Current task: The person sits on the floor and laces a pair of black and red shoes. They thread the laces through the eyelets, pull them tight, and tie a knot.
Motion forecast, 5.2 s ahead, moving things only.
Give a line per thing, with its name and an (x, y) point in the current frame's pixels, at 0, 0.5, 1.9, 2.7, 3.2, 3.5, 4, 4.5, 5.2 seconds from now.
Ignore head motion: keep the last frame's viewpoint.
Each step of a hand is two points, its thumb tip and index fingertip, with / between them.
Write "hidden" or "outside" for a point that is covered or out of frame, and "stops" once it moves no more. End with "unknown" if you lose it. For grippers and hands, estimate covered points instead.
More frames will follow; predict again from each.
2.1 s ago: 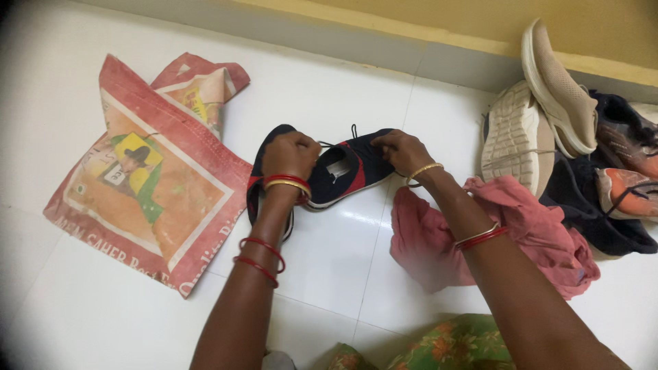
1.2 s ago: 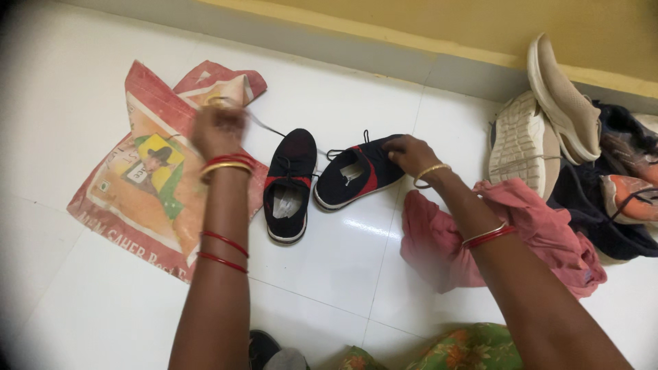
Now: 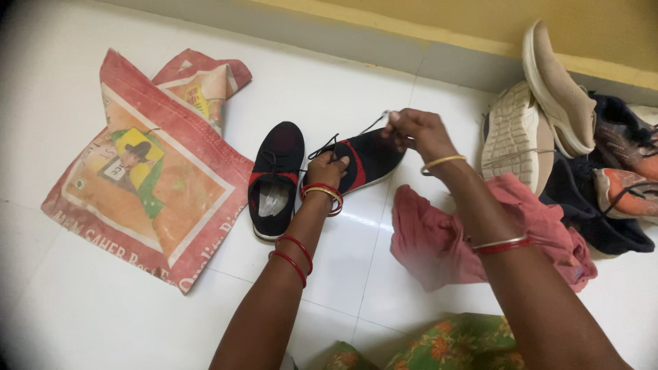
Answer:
black shoelace: (355, 136) (375, 155) (378, 162) (369, 153) (376, 159) (379, 159) (375, 156) stops
left hand: (347, 159)/(345, 158) (346, 148)/(346, 144) (358, 160)/(350, 153) (357, 158)/(354, 152) (356, 160)/(343, 152) (356, 159)/(351, 151) (360, 161)/(357, 157) stops
right hand: (395, 115)/(392, 130) (400, 158)/(392, 153) (376, 153)/(375, 148) (371, 152)/(372, 150) (373, 152)/(374, 147) (379, 155)/(380, 154) (378, 153)/(380, 152) (377, 153)/(378, 152) (372, 155)/(374, 152)

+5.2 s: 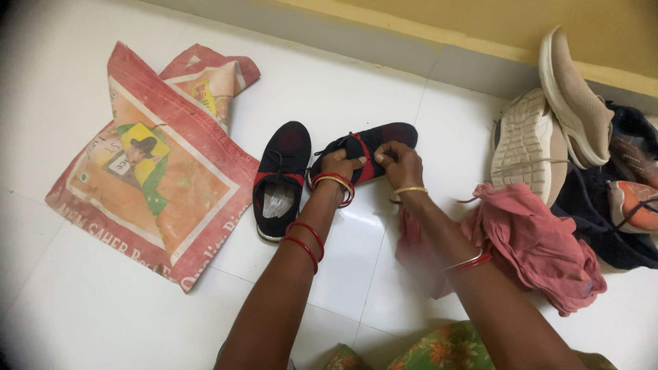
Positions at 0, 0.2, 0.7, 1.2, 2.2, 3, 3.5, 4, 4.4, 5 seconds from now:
black and red shoe: (365, 154) (365, 155) (364, 154) (363, 153) (364, 155) (362, 154) (365, 155) (362, 161) (355, 158) (385, 166)
black shoelace: (378, 158) (383, 161) (385, 161) (378, 154) (376, 159) (360, 150) (346, 143) (334, 150) (415, 136) (344, 152)
left hand: (365, 159)/(363, 153) (367, 158)/(358, 155) (370, 160)/(355, 146) (370, 159)/(353, 146) (366, 165)/(352, 152) (363, 163)/(357, 153) (350, 169)/(350, 166) (350, 167)/(352, 160) (336, 140)/(339, 150) (383, 162)/(382, 152)
right hand: (377, 154)/(380, 152) (382, 156)/(385, 153) (381, 156)/(380, 154) (388, 158)/(385, 153) (378, 160)/(378, 154) (372, 158)/(368, 148) (352, 165)/(345, 151) (340, 145)/(335, 145) (439, 95)/(440, 92) (366, 142)/(383, 146)

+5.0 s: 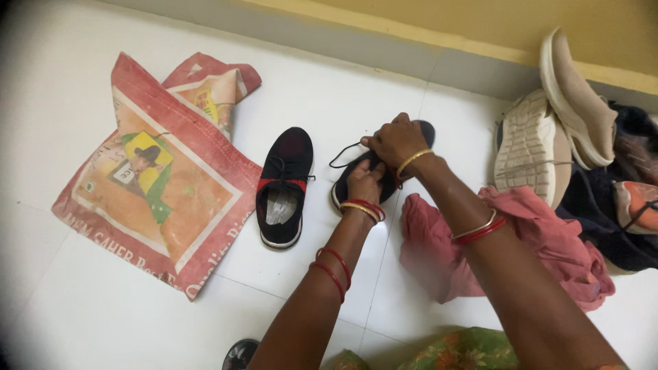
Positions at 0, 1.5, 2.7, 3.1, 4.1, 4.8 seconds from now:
black and red shoe: (383, 168) (372, 190) (381, 185) (386, 175) (390, 171) (391, 170)
black shoelace: (342, 154) (350, 145) (424, 124) (427, 146) (385, 175) (386, 174)
left hand: (382, 163)/(381, 153) (364, 183)/(367, 176) (350, 165)/(361, 146) (373, 171)/(365, 164) (383, 180)/(376, 175) (380, 180)/(375, 172)
right hand: (364, 143)/(382, 147) (390, 154)/(388, 154) (421, 124)/(409, 124) (426, 130)/(417, 123) (388, 179)/(388, 178) (392, 179)/(389, 181)

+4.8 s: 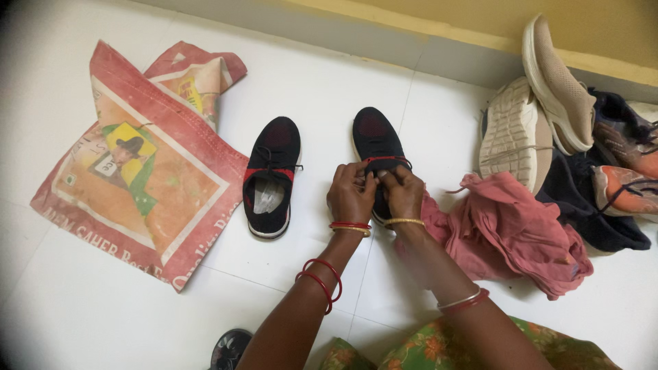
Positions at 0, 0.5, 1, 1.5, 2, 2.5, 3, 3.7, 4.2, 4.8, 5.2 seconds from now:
black and red shoe: (381, 164) (379, 163) (378, 162) (380, 161) (378, 166) (378, 166) (373, 177) (370, 185) stops
black shoelace: (376, 169) (375, 166) (374, 164) (369, 150) (410, 77) (384, 130) (397, 149) (376, 143) (360, 150) (363, 138) (378, 139)
left hand: (371, 175)/(366, 167) (373, 177)/(371, 170) (372, 175)/(368, 167) (359, 134)/(354, 135) (403, 59)/(395, 56) (368, 134)/(366, 131) (376, 143)/(379, 139) (374, 132)/(374, 139) (357, 142)/(355, 146) (352, 127)/(353, 126) (379, 121)/(374, 124)
right hand: (382, 174)/(380, 176) (379, 173)/(378, 170) (377, 173)/(375, 166) (374, 167)/(373, 168) (416, 68)/(408, 74) (395, 149)/(395, 139) (400, 151)/(409, 155) (390, 140)/(392, 127) (357, 162)/(354, 157) (373, 146)/(367, 152) (382, 153)/(375, 149)

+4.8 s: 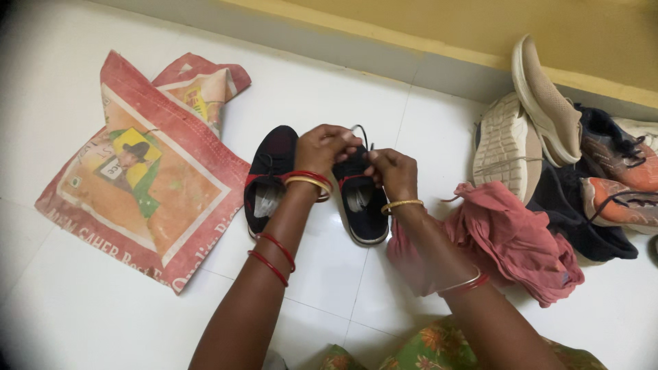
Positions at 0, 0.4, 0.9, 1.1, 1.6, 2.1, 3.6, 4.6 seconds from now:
black shoelace: (363, 147) (378, 148) (388, 141) (400, 151) (377, 160) (365, 160) stops
left hand: (352, 136)/(353, 135) (378, 131)/(374, 133) (402, 119)/(402, 121) (411, 133)/(409, 134) (363, 158)/(363, 167) (363, 150)/(361, 163) (342, 170)/(346, 160) (340, 146)/(339, 159)
right hand: (372, 154)/(367, 160) (381, 162)/(374, 157) (379, 159)/(376, 155) (374, 167)/(369, 162) (379, 157)/(374, 157) (372, 159)/(377, 153) (382, 164)/(385, 165) (385, 138)/(376, 136)

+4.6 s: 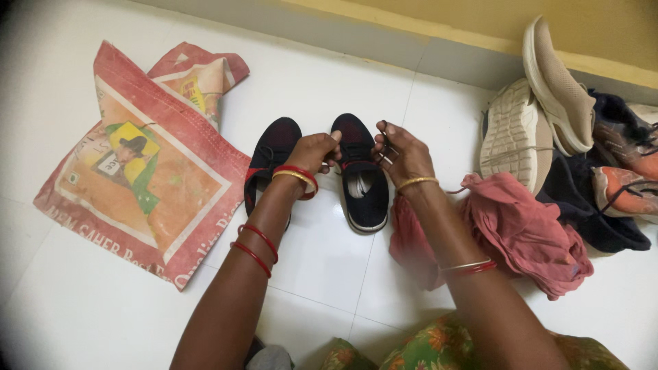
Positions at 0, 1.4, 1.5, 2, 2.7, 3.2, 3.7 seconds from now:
left hand: (340, 138)/(340, 151) (359, 150)/(358, 152) (358, 149)/(357, 151) (356, 148)/(355, 153) (350, 132)/(347, 141) (337, 121)/(326, 128) (297, 209)/(269, 200)
right hand: (387, 130)/(377, 128) (371, 136)/(368, 132) (372, 137)/(374, 130) (369, 150)/(366, 147) (370, 153)/(375, 149) (380, 183)/(384, 176) (359, 217)/(360, 192)

